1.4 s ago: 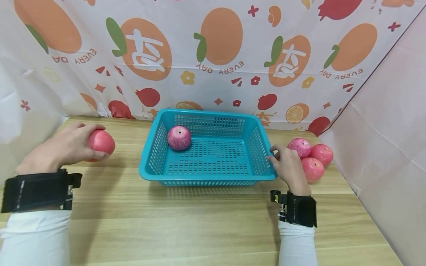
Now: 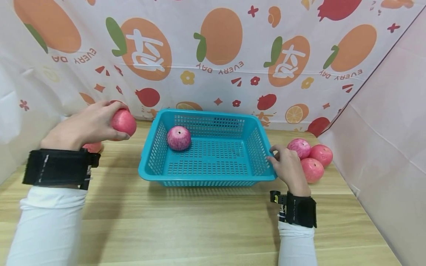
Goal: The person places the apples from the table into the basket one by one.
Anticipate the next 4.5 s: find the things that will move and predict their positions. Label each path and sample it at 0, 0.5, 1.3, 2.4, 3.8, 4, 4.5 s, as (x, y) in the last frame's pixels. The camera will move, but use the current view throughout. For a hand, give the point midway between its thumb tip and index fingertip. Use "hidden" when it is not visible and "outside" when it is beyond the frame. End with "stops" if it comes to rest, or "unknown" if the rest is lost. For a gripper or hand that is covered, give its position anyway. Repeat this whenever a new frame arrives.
red apple: (121, 124) (128, 120) (143, 116) (168, 117) (192, 121) (193, 121) (197, 122)
left hand: (115, 123) (122, 119) (137, 116) (162, 117) (188, 123) (188, 122) (192, 122)

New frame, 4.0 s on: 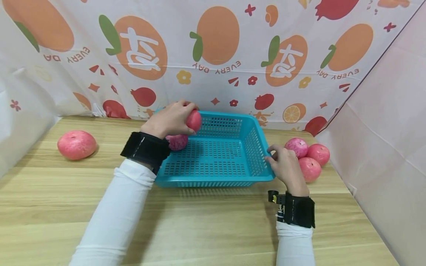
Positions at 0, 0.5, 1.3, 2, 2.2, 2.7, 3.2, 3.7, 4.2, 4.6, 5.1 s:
red apple: (190, 121) (194, 122) (196, 125) (196, 127) (196, 128) (197, 128) (199, 130) (200, 133) (202, 136) (203, 138) (202, 140)
left hand: (185, 122) (189, 122) (192, 125) (191, 127) (191, 129) (193, 129) (195, 131) (196, 132) (197, 135) (197, 141) (197, 141)

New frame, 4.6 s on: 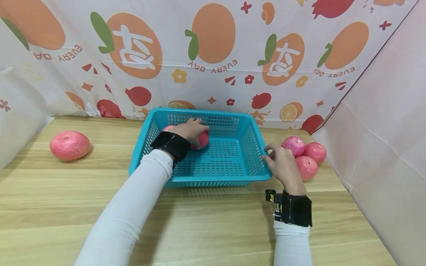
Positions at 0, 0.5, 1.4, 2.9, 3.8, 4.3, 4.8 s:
left hand: (193, 141) (194, 140) (199, 134) (188, 125) (175, 119) (166, 117) (155, 117)

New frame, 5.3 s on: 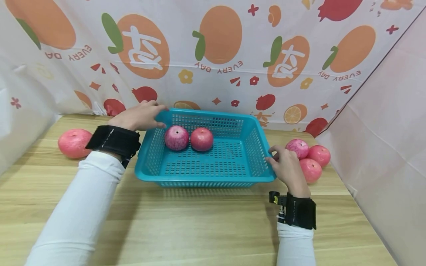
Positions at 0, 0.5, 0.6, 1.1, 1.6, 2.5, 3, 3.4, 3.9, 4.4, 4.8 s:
left hand: (154, 118) (149, 120) (147, 120) (140, 120) (135, 122) (122, 127) (113, 130) (107, 129) (98, 127) (91, 131) (87, 133)

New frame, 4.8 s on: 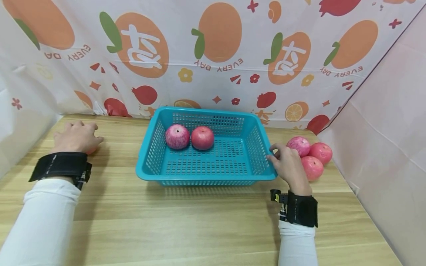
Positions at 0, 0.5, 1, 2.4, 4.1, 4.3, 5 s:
red apple: (79, 143) (79, 143) (79, 143) (80, 143) (106, 118) (107, 116) (121, 109)
left hand: (87, 133) (77, 135) (78, 139) (80, 140) (103, 112) (106, 111) (119, 104)

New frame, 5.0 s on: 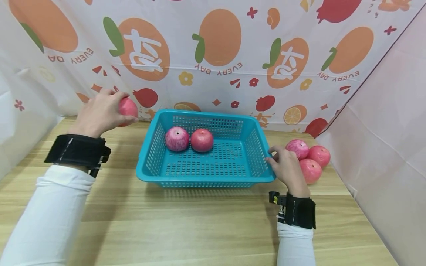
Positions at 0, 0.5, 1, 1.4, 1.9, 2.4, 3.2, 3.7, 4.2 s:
red apple: (123, 111) (131, 109) (140, 107) (144, 106) (154, 106) (161, 107) (176, 107) (187, 111) (193, 112)
left hand: (120, 107) (128, 105) (138, 105) (143, 106) (152, 105) (160, 105) (174, 108) (184, 111) (191, 114)

